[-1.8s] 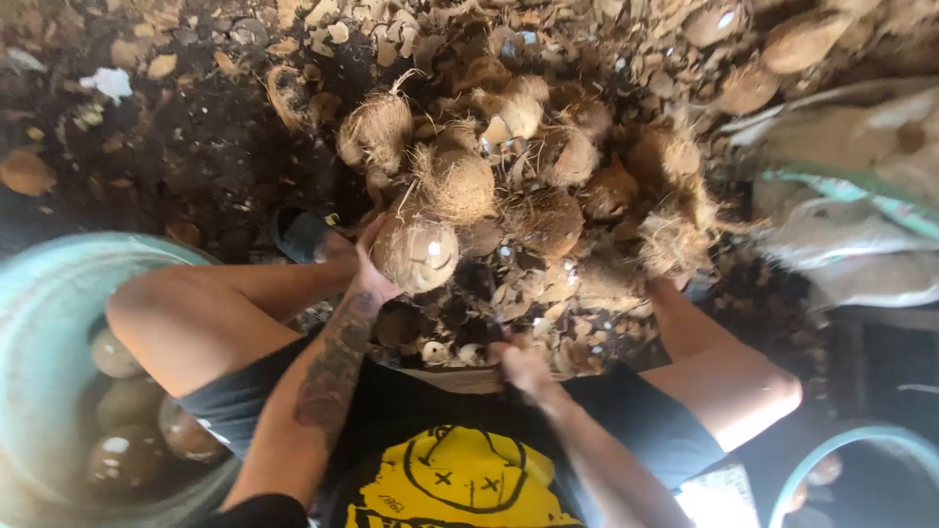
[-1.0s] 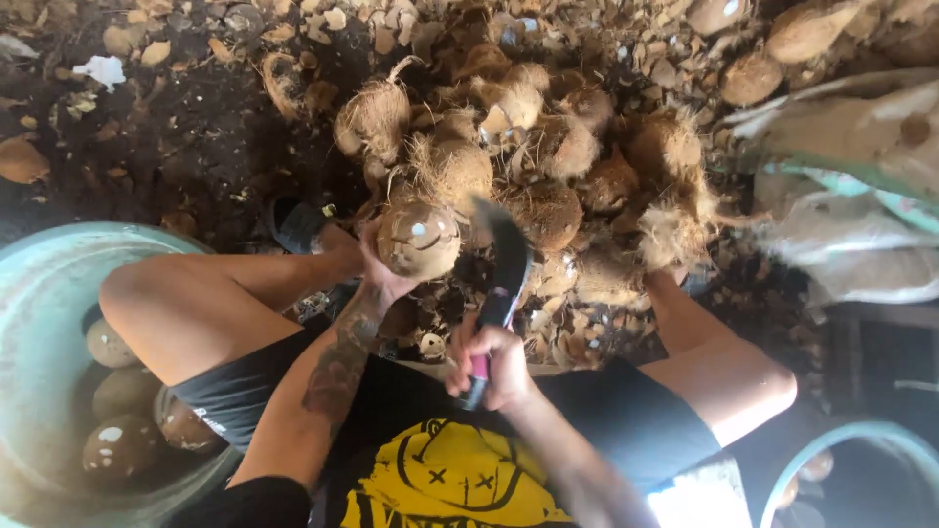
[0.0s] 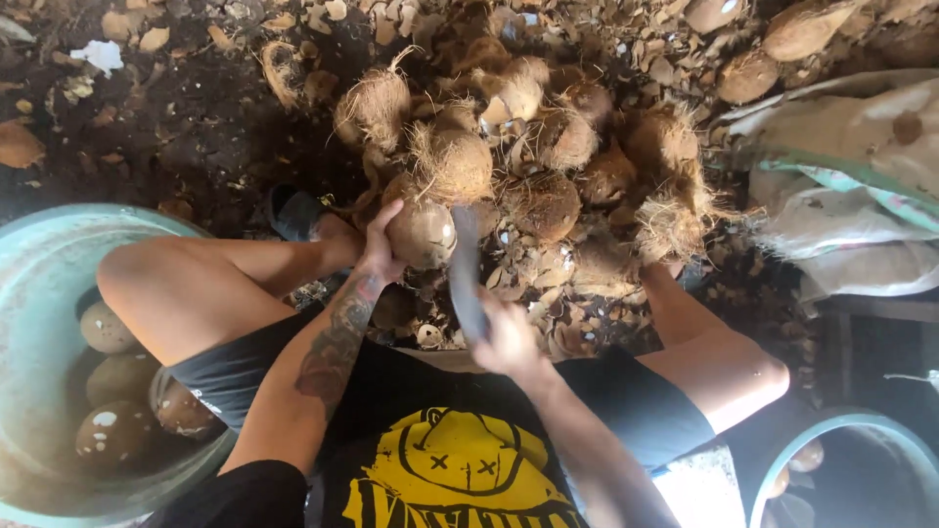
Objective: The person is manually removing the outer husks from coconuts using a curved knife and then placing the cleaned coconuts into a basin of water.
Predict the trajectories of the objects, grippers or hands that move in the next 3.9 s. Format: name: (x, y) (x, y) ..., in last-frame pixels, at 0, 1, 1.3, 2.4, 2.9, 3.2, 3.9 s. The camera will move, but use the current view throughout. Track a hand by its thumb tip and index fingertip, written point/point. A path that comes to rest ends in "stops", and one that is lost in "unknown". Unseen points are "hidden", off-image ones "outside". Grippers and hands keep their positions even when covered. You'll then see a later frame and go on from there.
partly shelled brown coconut with white patches: (421, 235) (429, 246) (429, 233) (435, 255) (440, 244) (425, 249) (425, 230)
curved knife with pink and black handle: (467, 286) (503, 294) (489, 273) (497, 286) (538, 276) (598, 353) (478, 285)
left hand: (419, 235)/(408, 203) (422, 204)/(435, 199) (417, 198)/(437, 193) (419, 273)/(403, 218) (392, 205)/(447, 191) (407, 219)/(422, 224) (406, 194)/(413, 191)
right hand: (512, 316)/(486, 329) (483, 333)/(482, 325) (484, 329)/(486, 331) (488, 339)/(492, 341) (492, 327)/(489, 339) (495, 329)/(500, 332) (466, 320)/(472, 315)

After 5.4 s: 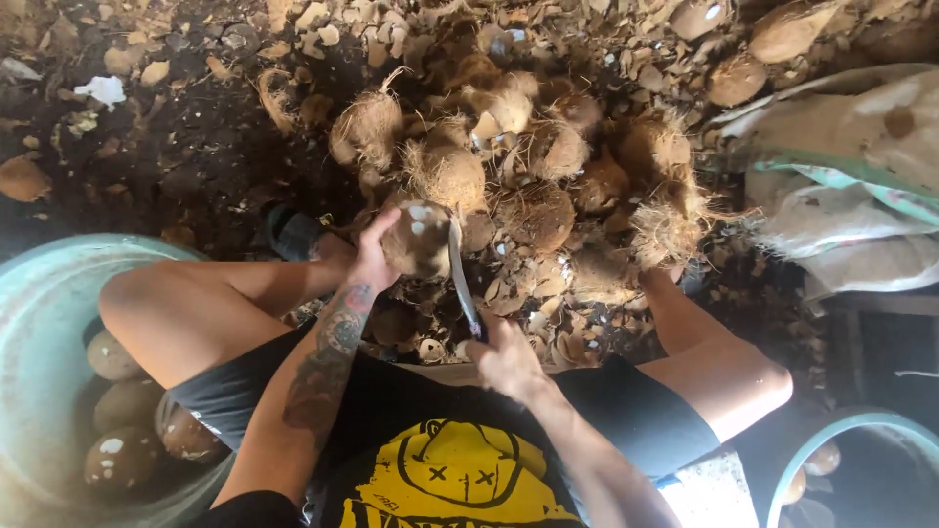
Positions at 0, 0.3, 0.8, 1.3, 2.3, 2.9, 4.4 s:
curved knife with pink and black handle: (462, 286) (540, 337) (619, 463) (570, 358) (504, 289) (486, 285) (498, 296)
left hand: (395, 211)/(422, 206) (400, 216)/(421, 208) (393, 202)/(419, 214) (402, 197)/(433, 210) (380, 202)/(416, 203) stops
right hand: (476, 346)/(484, 324) (471, 417)/(494, 420) (482, 357)/(484, 377) (468, 352)/(473, 305) (495, 322)/(492, 336) (486, 326)/(482, 337) (491, 332)/(489, 336)

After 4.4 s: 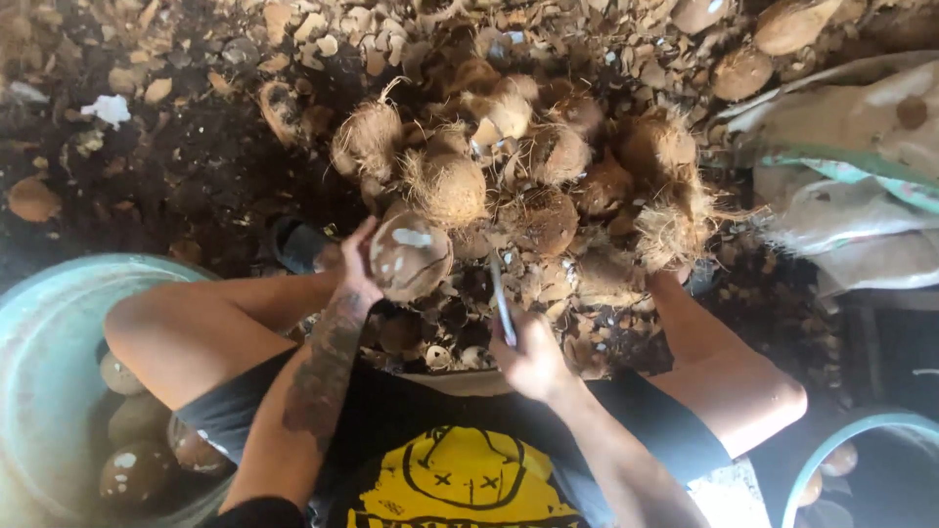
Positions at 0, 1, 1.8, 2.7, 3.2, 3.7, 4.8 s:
partly shelled brown coconut with white patches: (409, 257) (400, 253) (435, 274) (427, 255) (432, 246) (434, 264) (425, 281)
curved knife with pink and black handle: (502, 305) (482, 338) (478, 316) (656, 433) (532, 279) (468, 303) (497, 321)
left hand: (381, 214)/(408, 219) (383, 219)/(412, 203) (410, 243)/(430, 246) (405, 218)/(430, 234) (379, 212)/(432, 208) (412, 230)/(435, 240) (406, 253)/(415, 251)
right hand: (496, 342)/(494, 346) (474, 419)/(476, 423) (477, 369)/(478, 374) (531, 388)/(533, 390) (504, 347)/(497, 350) (475, 354)/(479, 333) (488, 355)/(483, 345)

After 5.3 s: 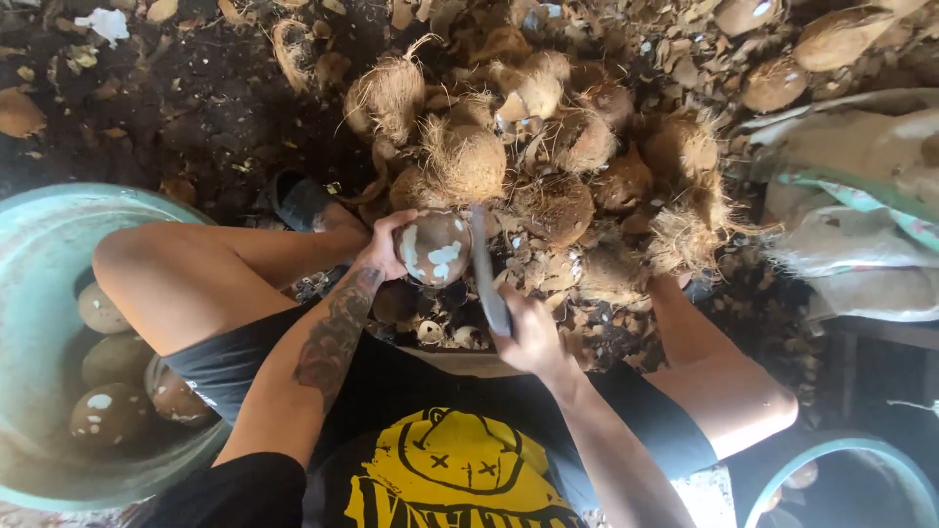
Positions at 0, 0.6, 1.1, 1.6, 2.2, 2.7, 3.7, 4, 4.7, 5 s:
partly shelled brown coconut with white patches: (434, 248) (426, 245) (441, 230) (439, 240) (433, 226) (434, 242) (432, 239) (421, 232) (427, 260) (429, 246)
curved knife with pink and black handle: (487, 286) (574, 308) (519, 291) (495, 296) (507, 287) (477, 288) (489, 297) (486, 311) (496, 291) (554, 373)
left hand: (418, 211)/(431, 216) (418, 201)/(426, 211) (419, 195)/(438, 203) (431, 200)/(432, 213) (397, 181)/(430, 189) (432, 203)/(431, 213) (438, 214)/(436, 192) (408, 196)/(424, 204) (426, 198)/(442, 214) (422, 207)/(429, 212)
right hand: (492, 327)/(492, 303) (491, 335)/(492, 333) (488, 320)/(489, 314) (484, 328)/(480, 331) (487, 330)/(491, 331) (472, 335)/(472, 338) (465, 374)/(469, 367) (480, 349)/(476, 344) (497, 342)/(495, 333) (484, 358)/(478, 333)

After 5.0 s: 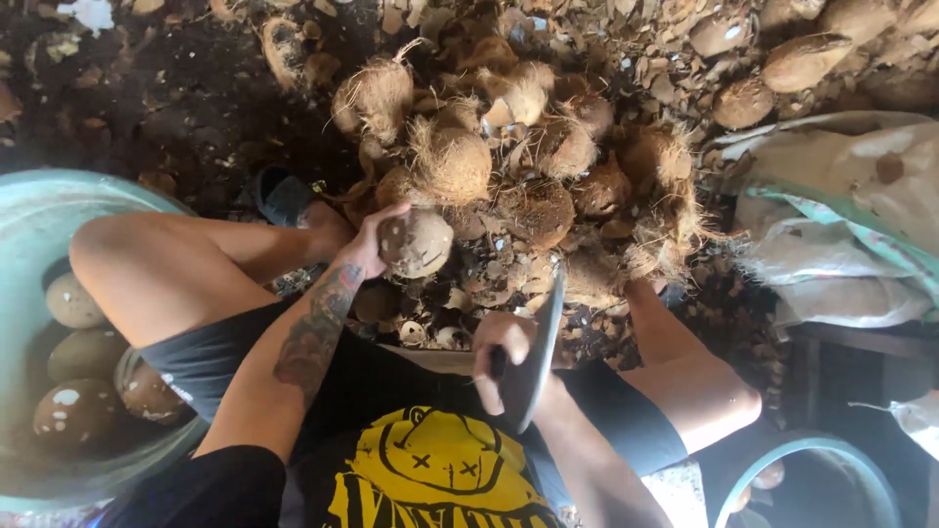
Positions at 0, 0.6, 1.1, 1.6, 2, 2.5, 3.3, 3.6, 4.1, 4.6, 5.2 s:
partly shelled brown coconut with white patches: (415, 242) (409, 233) (400, 217) (420, 212) (397, 208) (416, 232) (414, 229) (407, 218) (423, 232) (420, 255) (413, 231)
curved knife with pink and black handle: (537, 359) (606, 412) (596, 311) (457, 274) (457, 278) (470, 284) (471, 282) (500, 286) (477, 290) (478, 294) (500, 300)
left hand: (409, 203)/(416, 209) (390, 195)/(410, 204) (377, 177)/(402, 182) (387, 178)/(418, 179) (351, 169)/(401, 172) (400, 198)/(421, 208) (408, 200)/(405, 207) (362, 177)/(394, 180) (414, 201)/(419, 207) (429, 226)/(450, 283) (394, 186)/(418, 195)
right hand: (470, 346)/(464, 320) (486, 343)/(494, 361) (494, 334)/(493, 346) (447, 343)/(445, 341) (428, 344)/(434, 346) (464, 327)/(463, 318) (479, 328)/(481, 339) (487, 343)/(488, 338) (479, 340)/(480, 347) (468, 352)/(467, 360) (490, 339)/(485, 341)

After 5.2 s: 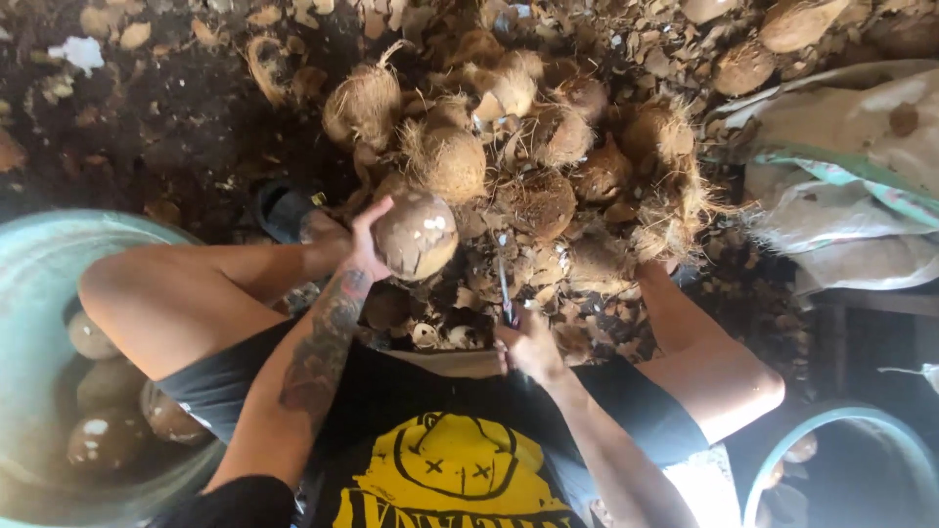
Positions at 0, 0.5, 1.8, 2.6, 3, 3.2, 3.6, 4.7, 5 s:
partly shelled brown coconut with white patches: (414, 236) (412, 235) (418, 237) (421, 239) (402, 221) (404, 230) (402, 236) (422, 238) (433, 249)
curved knife with pink and black handle: (506, 298) (471, 292) (523, 292) (635, 342) (494, 283) (574, 297) (491, 291) (492, 329) (501, 299)
left hand: (391, 193)/(416, 199) (397, 199)/(410, 202) (401, 198)/(416, 200) (412, 208)/(413, 211) (362, 183)/(402, 181) (389, 195)/(387, 189) (377, 198)/(401, 202) (412, 204)/(422, 217) (417, 210)/(424, 217)
right hand: (499, 338)/(494, 341) (475, 347)/(487, 342) (513, 331)/(512, 341) (505, 353)/(510, 360) (493, 343)/(492, 353) (488, 327)/(484, 326) (489, 342)/(488, 354) (464, 342)/(469, 340) (479, 346)/(481, 353)

